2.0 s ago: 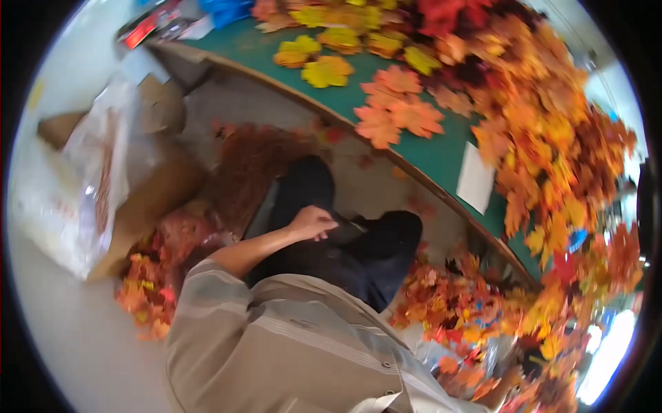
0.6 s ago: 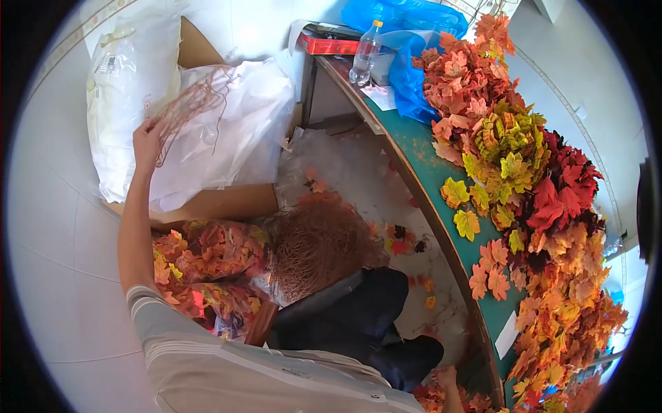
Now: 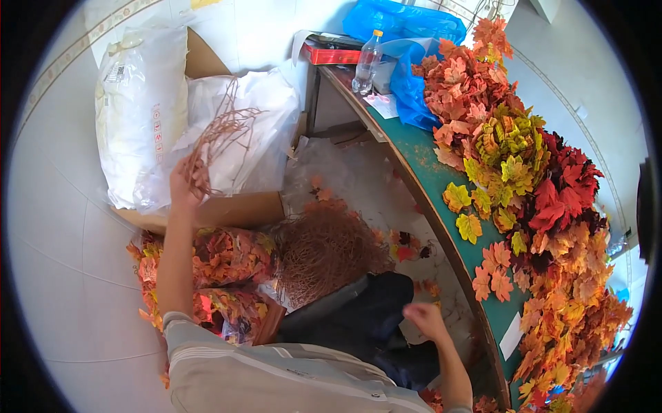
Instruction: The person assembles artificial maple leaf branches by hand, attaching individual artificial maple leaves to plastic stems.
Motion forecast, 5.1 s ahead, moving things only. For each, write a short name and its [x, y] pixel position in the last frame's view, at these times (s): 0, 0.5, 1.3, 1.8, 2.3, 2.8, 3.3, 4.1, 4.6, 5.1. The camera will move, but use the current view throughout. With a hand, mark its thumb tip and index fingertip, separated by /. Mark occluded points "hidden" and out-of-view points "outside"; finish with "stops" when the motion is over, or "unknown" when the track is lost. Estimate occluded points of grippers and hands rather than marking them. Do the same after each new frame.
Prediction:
bundle of brown plastic stems: [217, 139] [300, 210] [330, 240] [368, 265] [400, 288] [379, 249] [218, 134] stops
brown plastic stem with ring end: hidden hidden hidden [327, 194] [187, 122] [161, 116] [150, 123] [398, 240] [422, 314] [405, 292]
left hand: [187, 155]/[196, 154] [276, 228]/[286, 230] [330, 249]/[336, 243] [308, 217]/[314, 225] [196, 137]/[203, 148] [165, 129]/[177, 138] [158, 172]/[169, 181] [366, 250]/[365, 259] [390, 304]/[385, 303] [379, 279]/[376, 278]
right hand: [405, 311]/[406, 309] [306, 193]/[288, 198] [323, 261]/[330, 247] [380, 274]/[381, 270] [403, 286]/[404, 290] [373, 252]/[376, 254] [242, 132]/[261, 112] [409, 245]/[401, 253] [422, 338]/[411, 341] [451, 361]/[459, 354]

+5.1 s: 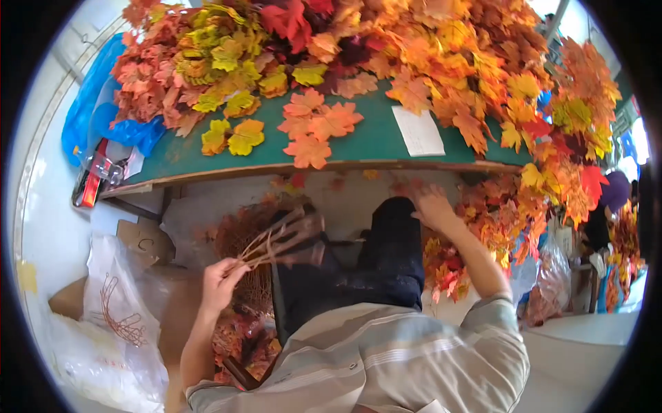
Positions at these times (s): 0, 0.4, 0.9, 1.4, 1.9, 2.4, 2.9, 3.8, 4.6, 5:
brown plastic stem with ring end: [274, 243] [297, 235] [315, 229] [316, 230] [289, 225] [280, 233] [309, 235] [354, 229] [340, 239] [325, 271]
left hand: [241, 268]/[242, 268] [275, 266]/[272, 264] [313, 252]/[306, 229] [312, 247]/[306, 231] [273, 204]/[287, 224] [133, 218]/[145, 232] [153, 236]/[167, 243] [346, 229]/[348, 231] [164, 234]/[164, 235] [127, 272]/[129, 272]
right hand: [405, 211]/[403, 197] [324, 234]/[312, 222] [325, 238]/[315, 238] [325, 228]/[316, 230] [326, 201]/[312, 219] [402, 182]/[406, 202] [464, 176]/[463, 199] [371, 207]/[363, 207] [505, 163]/[500, 172] [529, 158]/[523, 162]

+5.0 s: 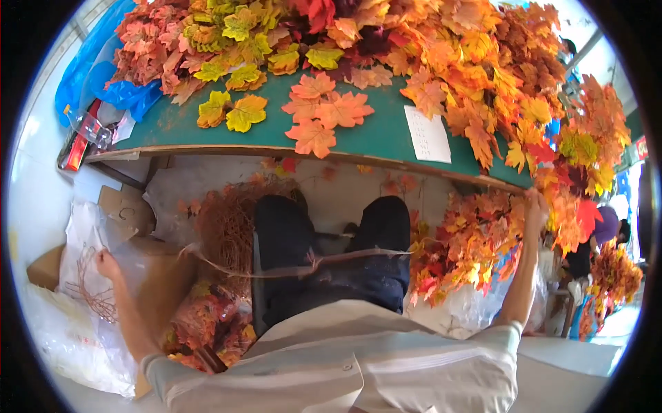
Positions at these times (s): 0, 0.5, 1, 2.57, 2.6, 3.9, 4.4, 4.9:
brown plastic stem with ring end: [313, 265] [308, 261] [312, 255] [422, 272] [423, 272] [337, 249] [297, 221] [274, 210]
left hand: [105, 241]/[107, 241] [238, 232]/[237, 236] [291, 261]/[292, 263] [300, 196]/[301, 189] [306, 199]/[307, 189] [344, 224]/[355, 222] [291, 201]/[299, 203] [269, 189]/[277, 188]
right hand: [532, 182]/[525, 184] [360, 247]/[368, 241] [336, 256]/[338, 259] [465, 188]/[444, 179] [464, 188]/[443, 179] [347, 190]/[329, 193] [354, 148]/[350, 143] [335, 95]/[338, 92]

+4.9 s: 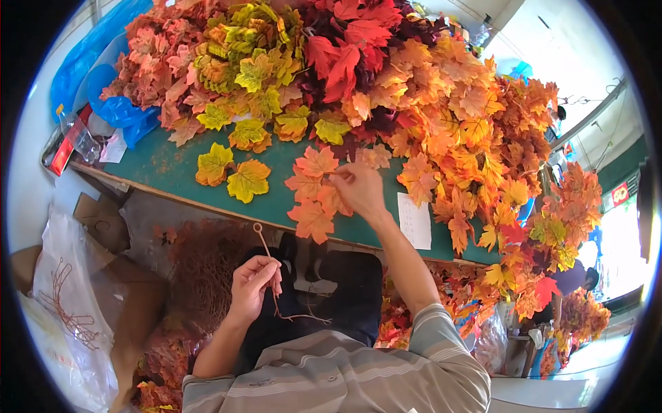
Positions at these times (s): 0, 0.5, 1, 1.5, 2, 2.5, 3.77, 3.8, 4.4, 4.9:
brown plastic stem with ring end: [274, 284] [312, 258] [317, 224] [318, 234] [334, 256] [336, 267] [306, 296] [306, 294] [299, 281] [302, 279]
salmon-pink maple leaf: [337, 196] [349, 193] [360, 158] [349, 216] [346, 284] [346, 293] [320, 279] [320, 279] [317, 259] [320, 260]
yellow-green maple leaf: hidden hidden hidden hidden hidden hidden [252, 135] [252, 135] [242, 135] [226, 111]
left hand: [271, 264]/[278, 264] [310, 235]/[314, 236] [319, 212]/[322, 212] [315, 228]/[320, 226] [334, 262]/[339, 255] [337, 271]/[342, 265] [307, 280]/[309, 281] [304, 281]/[306, 283] [290, 283]/[295, 281] [293, 282]/[297, 281]
right hand: [339, 175]/[342, 171] [348, 172]/[350, 170] [384, 165]/[386, 163] [379, 219]/[383, 214] [345, 275]/[347, 270] [344, 282]/[346, 278] [319, 277]/[320, 270] [317, 271]/[319, 264] [238, 131]/[241, 128] [246, 127]/[247, 124]

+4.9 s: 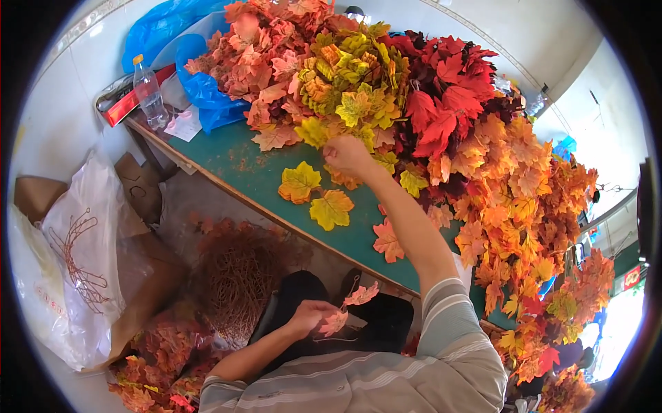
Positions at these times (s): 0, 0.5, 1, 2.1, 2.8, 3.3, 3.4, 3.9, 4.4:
brown plastic stem with ring end: [341, 310] [345, 313] [345, 313] [361, 303] [375, 308] [376, 311] [377, 312] [377, 309] [371, 310]
salmon-pink maple leaf: [362, 295] [365, 296] [361, 295] [379, 307] [387, 296] [397, 299] [398, 299] [394, 300] [386, 301]
salmon-pink maple leaf: [333, 323] [337, 325] [336, 326] [356, 289] [364, 294] [368, 293] [370, 294] [367, 298] [367, 299]
yellow-green maple leaf: [316, 132] hidden hidden [376, 353] [361, 345] [366, 347] [367, 349] [365, 350] [363, 355]
yellow-green maple leaf: hidden hidden hidden [423, 323] [392, 329] [388, 341] [388, 341] [391, 338] [382, 342]
yellow-green maple leaf: [316, 132] [357, 208] [365, 203] stops
left hand: [333, 310]/[336, 310] [336, 313]/[341, 313] [333, 313]/[340, 312] [356, 305]/[354, 301] [368, 312]/[369, 308] [372, 316]/[373, 309] [372, 317]/[374, 309] [369, 319]/[371, 318] [364, 320]/[368, 319]
right hand: [331, 154]/[332, 151] [366, 181]/[364, 180] [360, 181]/[365, 179] [403, 326]/[406, 320] [375, 327]/[378, 321] [374, 331]/[378, 324] [374, 330]/[379, 324] [376, 328]/[380, 323] [370, 331]/[373, 328]

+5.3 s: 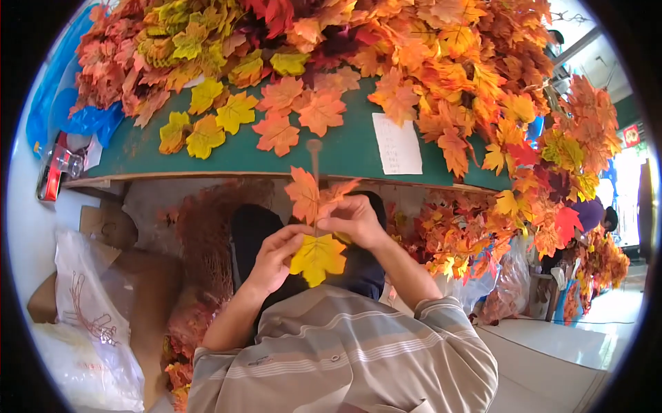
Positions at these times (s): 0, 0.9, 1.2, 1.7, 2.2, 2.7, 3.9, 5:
brown plastic stem with ring end: [316, 212] [302, 226] [291, 224] [291, 222] [281, 207] [279, 212] [289, 219] [285, 224]
salmon-pink maple leaf: [338, 193] [330, 183] [314, 196] [313, 193] [299, 171] [300, 174] [317, 196] [314, 205]
salmon-pink maple leaf: [303, 194] [298, 207] [282, 203] [284, 202] [265, 190] [244, 186] [255, 192] [247, 205]
yellow-green maple leaf: [318, 258] [280, 227] [269, 226] [266, 225] [249, 219] [238, 224] [248, 233] [247, 249]
yellow-green maple leaf: [342, 236] [327, 236] [319, 230] [320, 228] [309, 212] [299, 210] [288, 194] [282, 198]
orange maple leaf: hidden [448, 150] [448, 150] [449, 147] [475, 138] [320, 260] [319, 266] [319, 267]
left hand: [294, 233]/[307, 230] [298, 236]/[308, 237] [291, 235]/[299, 237] [291, 236]/[299, 236] [285, 224]/[292, 224] [286, 226]/[288, 224] [296, 235]/[298, 231] [293, 243]/[295, 243]
right hand: [317, 224]/[317, 221] [323, 219]/[324, 213] [465, 149]/[470, 146] [459, 125]/[460, 129] [482, 118]/[484, 119] [308, 242]/[310, 240] [313, 245]/[313, 241] [306, 249]/[307, 245]

